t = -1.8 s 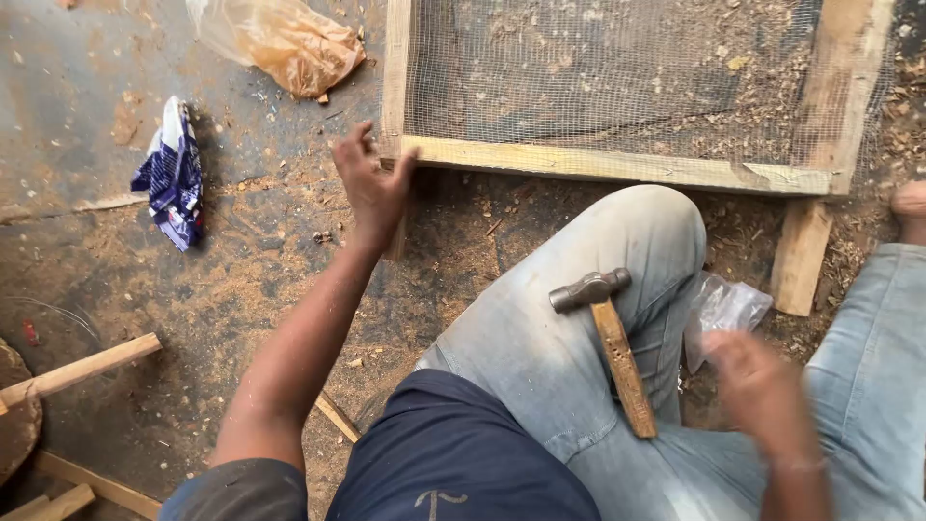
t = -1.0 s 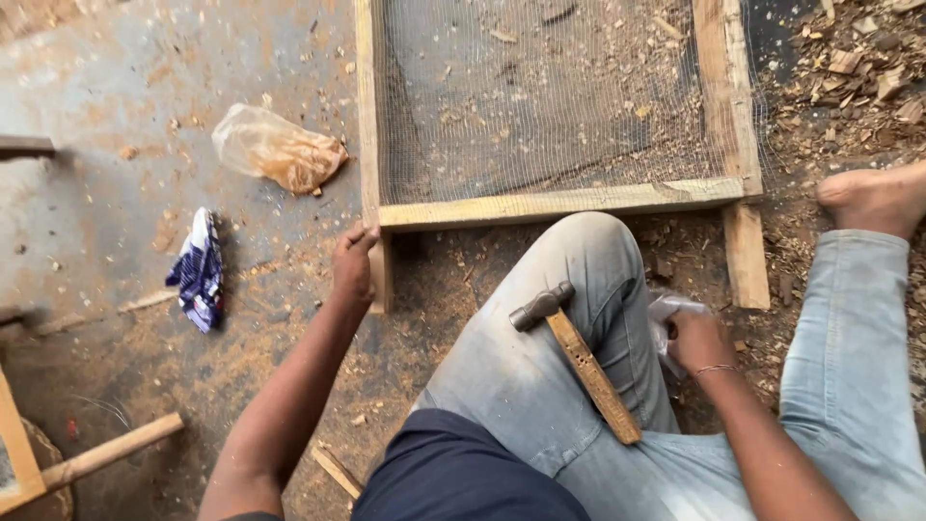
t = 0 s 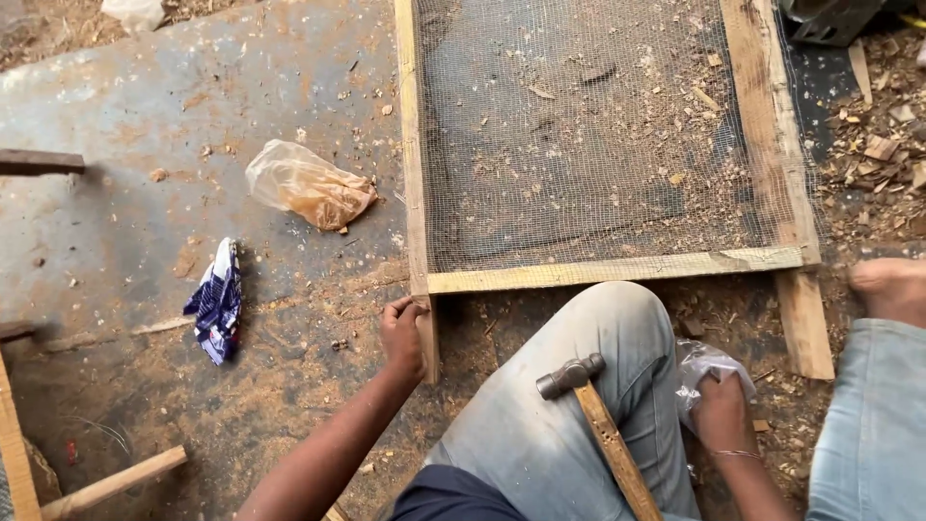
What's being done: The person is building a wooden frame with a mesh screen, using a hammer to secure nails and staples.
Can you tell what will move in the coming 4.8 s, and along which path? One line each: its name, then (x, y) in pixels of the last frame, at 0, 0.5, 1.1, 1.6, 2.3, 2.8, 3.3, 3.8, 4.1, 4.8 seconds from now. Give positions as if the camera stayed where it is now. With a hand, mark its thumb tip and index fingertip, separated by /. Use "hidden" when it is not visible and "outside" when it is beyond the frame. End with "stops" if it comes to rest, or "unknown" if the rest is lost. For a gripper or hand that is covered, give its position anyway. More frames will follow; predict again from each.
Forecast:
left hand: (417, 305)/(416, 301) (414, 304)/(413, 301) (440, 299)/(426, 287) (439, 284)/(424, 275) (427, 278)/(412, 262) (436, 281)/(409, 255) (430, 277)/(403, 255) (432, 276)/(404, 257) (432, 276)/(405, 257) (423, 287)/(420, 267)
right hand: (702, 397)/(697, 380) (707, 392)/(709, 380) (728, 386)/(728, 373) (603, 297)/(604, 282) (447, 264)/(435, 264) (443, 258)/(438, 250) (429, 256)/(430, 252) (433, 254)/(432, 252) (431, 257)/(432, 257) (432, 275)/(435, 266)

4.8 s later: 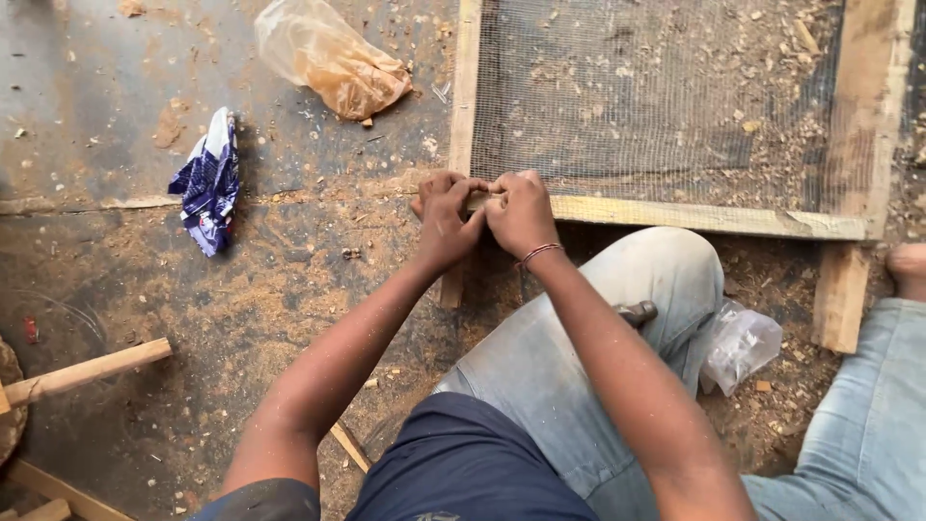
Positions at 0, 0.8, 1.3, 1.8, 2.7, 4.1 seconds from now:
ball-peen hammer with wooden handle: (637, 314) (637, 314) (640, 363) (567, 201) (537, 237) (530, 235)
left hand: (482, 211)/(483, 188) (493, 208)/(493, 199) (497, 207)/(496, 197) (495, 207)/(494, 197) (492, 210)/(494, 198) (485, 212)/(458, 184)
right hand: (493, 199)/(497, 190) (571, 294)/(581, 234) (624, 399)/(654, 361) (546, 250)/(580, 179) (545, 276)/(556, 217) (536, 275)/(553, 217)

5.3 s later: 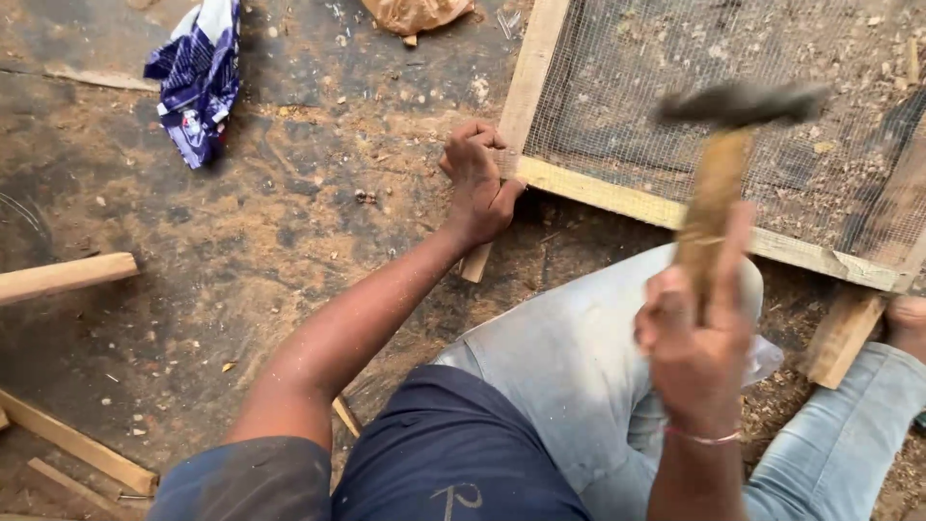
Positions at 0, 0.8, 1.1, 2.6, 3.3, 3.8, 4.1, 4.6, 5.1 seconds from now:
ball-peen hammer with wooden handle: (716, 188) (582, 220) (612, 240) (625, 384) (613, 379) (639, 384) (645, 398) (627, 392) (627, 388)
left hand: (520, 182)/(499, 143) (505, 151)/(488, 134) (502, 154)/(484, 134) (706, 81)/outside (835, 171)/(837, 83) (803, 183)/(823, 112) (708, 235)/(738, 171) (612, 127)/(602, 48) (593, 134)/(594, 57)
right hand: (657, 275)/(705, 213) (567, 287)/(604, 222) (571, 292)/(585, 291) (611, 444)/(612, 424) (612, 443)/(612, 419) (628, 455)/(642, 431) (628, 464)/(648, 445) (615, 455)/(632, 422) (613, 452)/(629, 419)

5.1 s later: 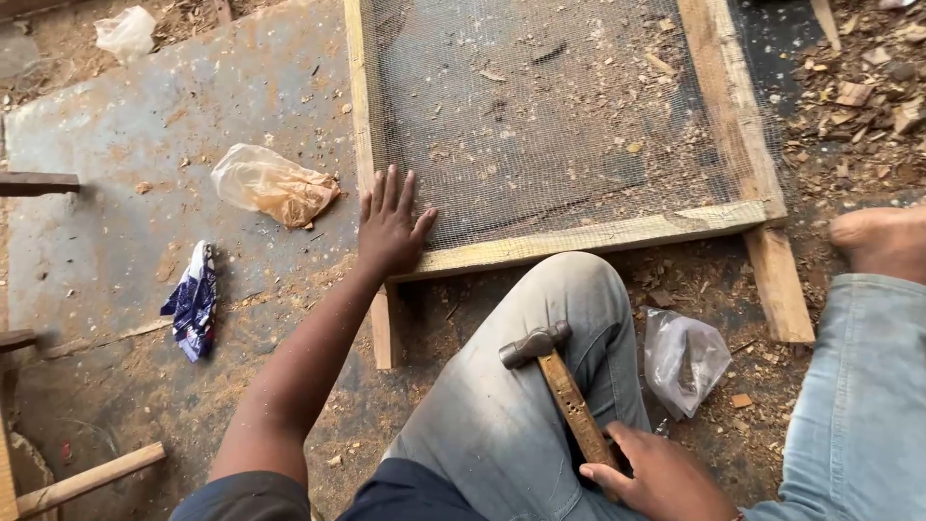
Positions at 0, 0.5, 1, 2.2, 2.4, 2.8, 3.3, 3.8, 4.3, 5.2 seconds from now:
left hand: (432, 209)/(409, 169) (368, 214)/(315, 207) (374, 214)/(366, 224) (375, 217)/(363, 228) (373, 219)/(364, 227) (368, 213)/(354, 223) (377, 213)/(363, 224) (372, 219)/(366, 228) (458, 177)/(428, 131) (435, 206)/(421, 162)
right hand: (585, 470)/(613, 437) (589, 463)/(618, 426) (591, 469)/(613, 435) (589, 469)/(612, 429) (585, 472)/(613, 439) (626, 296)/(639, 262) (566, 202)/(560, 168) (567, 202)/(588, 159) (757, 306)/(840, 270) (759, 299)/(812, 294)

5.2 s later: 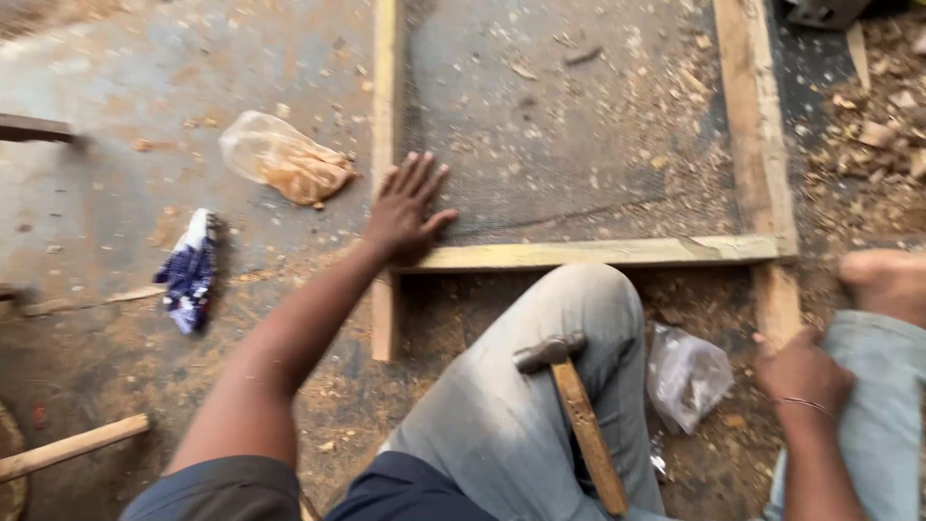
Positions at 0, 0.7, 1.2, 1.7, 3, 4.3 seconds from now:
ball-peen hammer with wooden handle: (579, 412) (579, 412) (579, 412) (584, 410) (891, 328) (795, 289)
wooden frame with wire mesh: (576, 123) (574, 146) (565, 142) (551, 136) (554, 149) (549, 138)
left hand: (457, 211)/(447, 164) (426, 261)/(369, 226) (390, 244)/(337, 212) (397, 249)/(348, 202) (402, 252)/(360, 214) (390, 271)/(375, 253)
right hand: (764, 340)/(816, 342) (768, 313)/(822, 269) (758, 316)/(803, 269) (574, 465)/(614, 434) (841, 335)/(914, 338) (790, 328)/(821, 321)

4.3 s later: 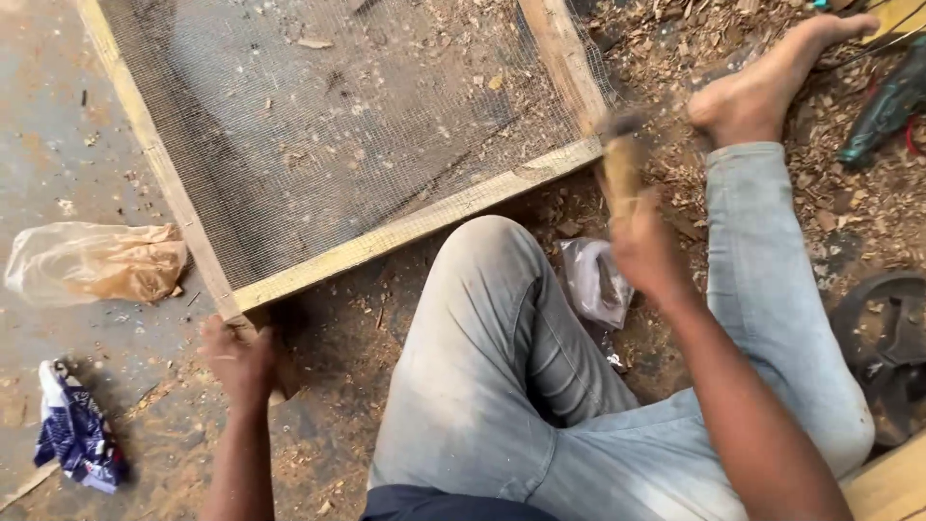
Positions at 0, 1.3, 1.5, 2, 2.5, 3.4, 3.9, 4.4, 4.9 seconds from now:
ball-peen hammer with wooden handle: (622, 174) (636, 160) (618, 165) (610, 163) (619, 170) (630, 172) stops
wooden frame with wire mesh: (354, 123) (391, 139) (384, 131) (375, 107) stops
left hand: (266, 332)/(239, 323) (268, 227)/(184, 205) (313, 217)/(245, 183) (312, 219)/(249, 184) (354, 87)/(279, 63) (153, 122)/(149, 138) (137, 120)/(146, 139) stops
right hand: (632, 210)/(653, 192) (621, 207)/(646, 201) (603, 208)/(637, 175) (598, 211)/(632, 162) (613, 216)/(639, 171) (611, 219)/(642, 185) (611, 217)/(642, 181) stops

